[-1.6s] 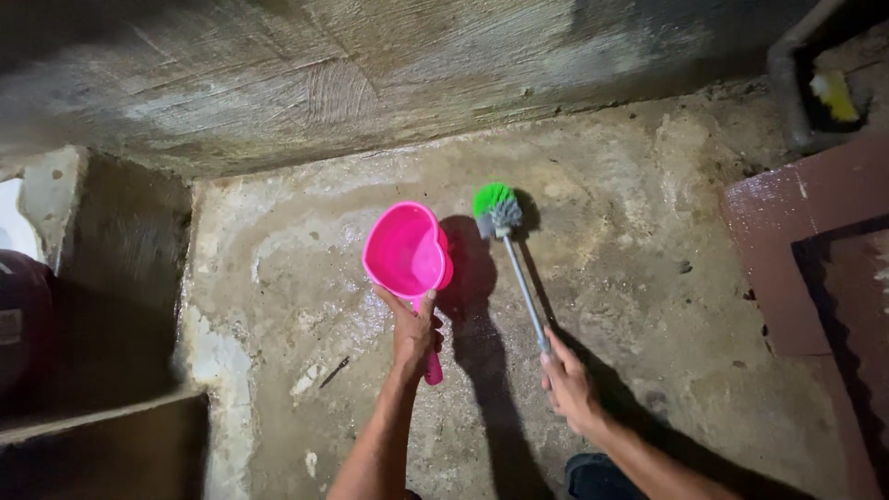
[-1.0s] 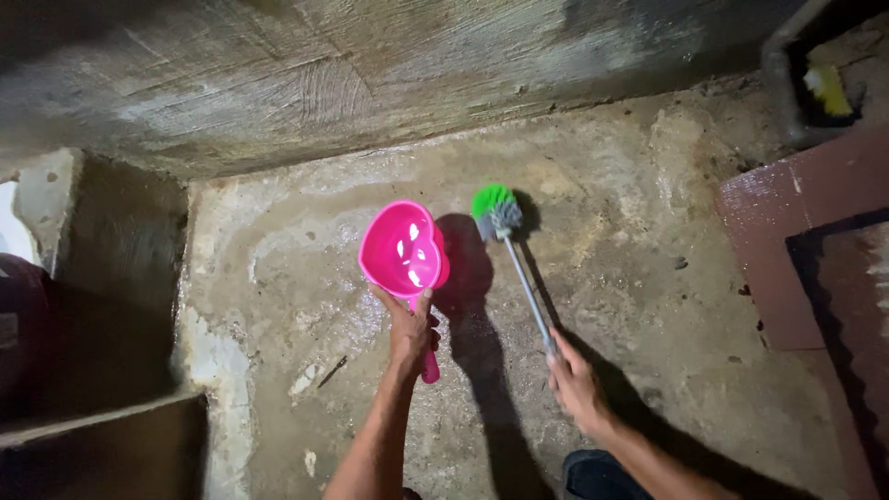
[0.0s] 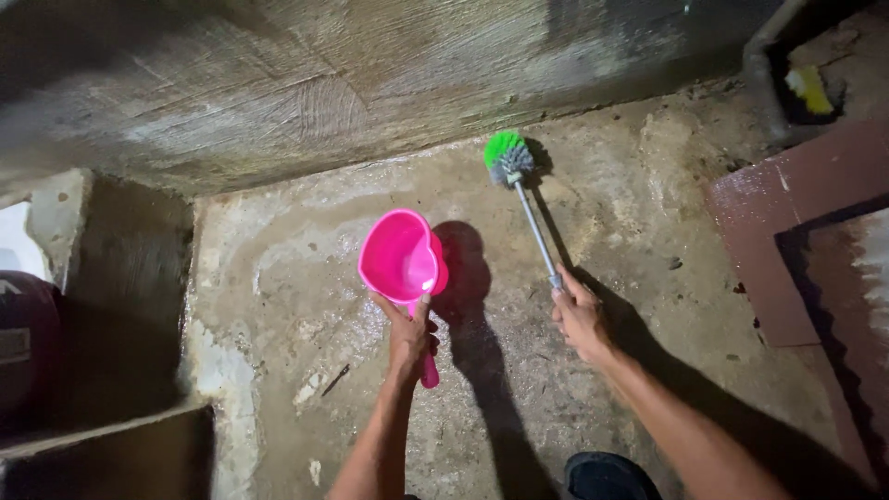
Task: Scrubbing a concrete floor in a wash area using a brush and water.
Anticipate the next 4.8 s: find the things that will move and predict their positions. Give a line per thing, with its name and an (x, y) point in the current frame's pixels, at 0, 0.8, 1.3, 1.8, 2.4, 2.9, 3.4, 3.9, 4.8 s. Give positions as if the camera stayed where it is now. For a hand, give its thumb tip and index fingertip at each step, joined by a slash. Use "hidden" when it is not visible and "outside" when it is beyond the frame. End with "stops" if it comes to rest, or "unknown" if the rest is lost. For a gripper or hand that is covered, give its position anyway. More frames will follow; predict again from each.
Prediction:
green and grey scrub brush: (531, 218) (542, 256) (537, 232) (545, 218) (548, 210) (548, 235) (555, 260) (559, 263) (532, 220)
left hand: (437, 302)/(387, 297) (432, 295)/(374, 290) (402, 335)/(411, 309) (368, 360)/(414, 308) (434, 305)/(377, 300) (386, 294)/(394, 296) (420, 298)/(398, 295) (366, 323)/(404, 295) (437, 302)/(380, 297)
right hand: (557, 297)/(560, 272) (572, 343)/(574, 317) (565, 309)/(569, 286) (570, 295)/(576, 271) (574, 292)/(577, 267) (579, 315)/(581, 290) (582, 342)/(584, 316) (588, 349)/(589, 320) (561, 296)/(564, 273)

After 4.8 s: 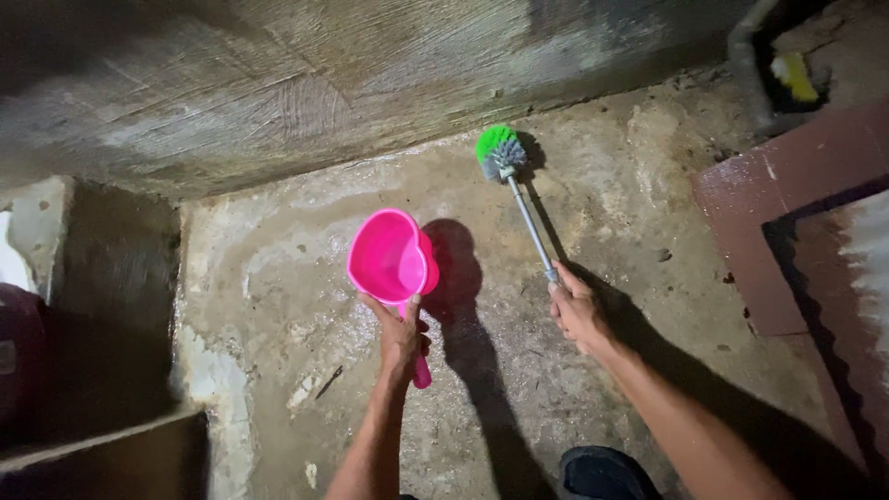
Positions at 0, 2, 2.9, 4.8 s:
green and grey scrub brush: (525, 212) (535, 242) (524, 229) (495, 221)
left hand: (430, 297)/(372, 293) (345, 330)/(396, 296) (367, 306)/(401, 290) (380, 293)/(394, 285)
right hand: (555, 289)/(558, 265) (565, 328)/(567, 303) (551, 307)/(555, 282) (524, 295)/(523, 271)

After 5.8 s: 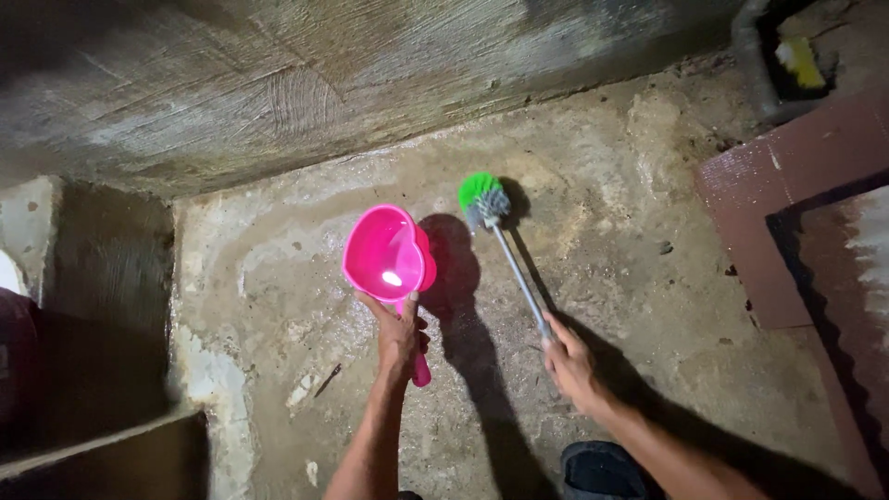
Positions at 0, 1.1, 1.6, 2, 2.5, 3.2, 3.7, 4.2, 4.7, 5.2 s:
green and grey scrub brush: (511, 258) (519, 258) (514, 236) (518, 211) (514, 226) (514, 215) (525, 223) (532, 254) (535, 255) (535, 223)
left hand: (415, 292)/(356, 292) (367, 286)/(393, 282) (371, 285)/(405, 289) (377, 286)/(413, 297) (408, 300)/(377, 292) (391, 290)/(372, 291) (374, 285)/(426, 300) (371, 288)/(416, 294) (423, 294)/(364, 281) (345, 301)/(399, 287)
right hand: (546, 340)/(546, 314) (548, 341)/(549, 314) (546, 319)/(546, 292) (545, 291)/(547, 266) (543, 303)/(544, 278) (542, 293)/(544, 268) (553, 302)/(554, 277) (564, 338)/(562, 308) (567, 341)/(568, 315) (563, 307)/(564, 282)

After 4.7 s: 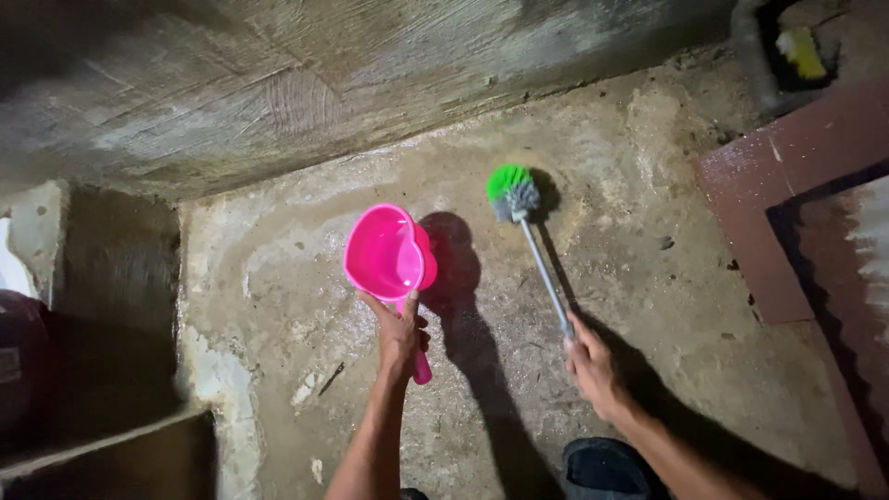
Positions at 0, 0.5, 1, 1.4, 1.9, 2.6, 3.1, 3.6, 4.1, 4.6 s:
pink heart-shaped water dipper: (390, 260) (391, 257) (396, 259) (391, 261) (387, 260) (394, 256) (407, 239) (422, 228) (396, 251) (391, 256)
green and grey scrub brush: (538, 254) (537, 222) (538, 208) (539, 231) (547, 259) (557, 241) (554, 263) (543, 270) (544, 257) (519, 220)
left hand: (426, 294)/(367, 282) (349, 303)/(402, 288) (353, 338)/(403, 298) (372, 288)/(397, 291) (391, 289)/(395, 295) (407, 293)/(390, 281) (425, 282)/(384, 242) (441, 269)/(397, 225) (409, 283)/(387, 276) (409, 293)/(384, 288)
right hand: (570, 340)/(571, 314) (566, 306)/(567, 281) (564, 286)/(567, 261) (571, 316)/(572, 290) (580, 344)/(579, 315) (589, 327)/(591, 300) (584, 349)/(585, 319) (576, 354)/(577, 324) (582, 337)/(581, 305) (552, 297)/(553, 273)

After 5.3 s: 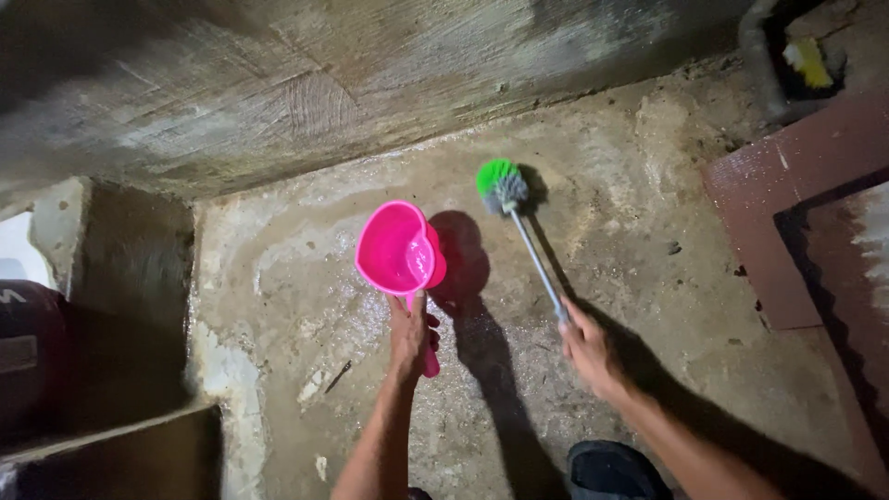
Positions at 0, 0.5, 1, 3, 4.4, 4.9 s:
green and grey scrub brush: (531, 246) (528, 224) (515, 234) (540, 236) (554, 293) (549, 283)
left hand: (417, 286)/(399, 285) (419, 297)/(403, 294) (412, 298)/(395, 298) (396, 297)/(393, 289) (439, 245)/(387, 222) (438, 244)/(390, 222)
right hand: (565, 325)/(565, 300) (559, 300)/(560, 275) (551, 308)/(549, 281) (567, 319)/(572, 291) (593, 378)/(589, 349) (588, 369)/(586, 344)

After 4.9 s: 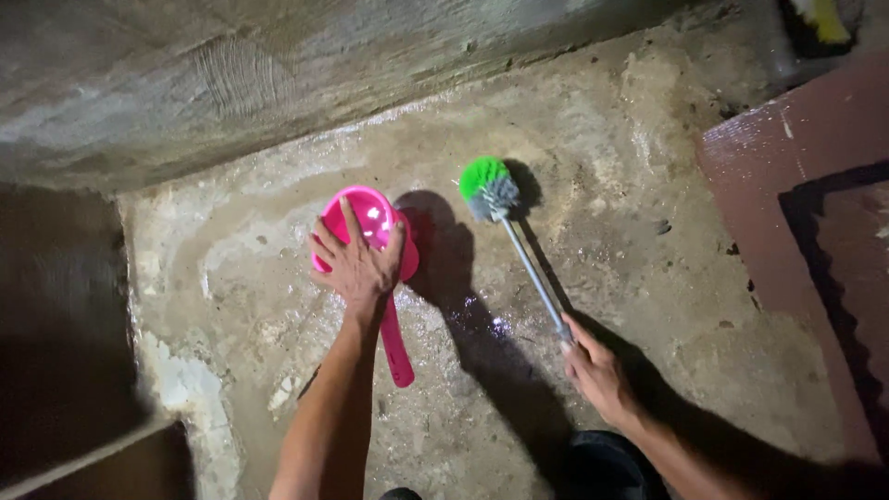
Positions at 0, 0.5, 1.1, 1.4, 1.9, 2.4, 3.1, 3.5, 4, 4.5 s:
green and grey scrub brush: (524, 257) (504, 225) (517, 198) (534, 250) (539, 251) (535, 209) (537, 255) (522, 194) (520, 212) (537, 228)
right hand: (566, 345)/(563, 319) (543, 309)/(542, 280) (549, 286)/(551, 259) (570, 339)/(570, 310) (573, 337)/(569, 308) (566, 293)/(567, 266) (573, 341)/(572, 315) (556, 282)/(557, 257) (554, 299)/(554, 271) (568, 317)/(566, 291)

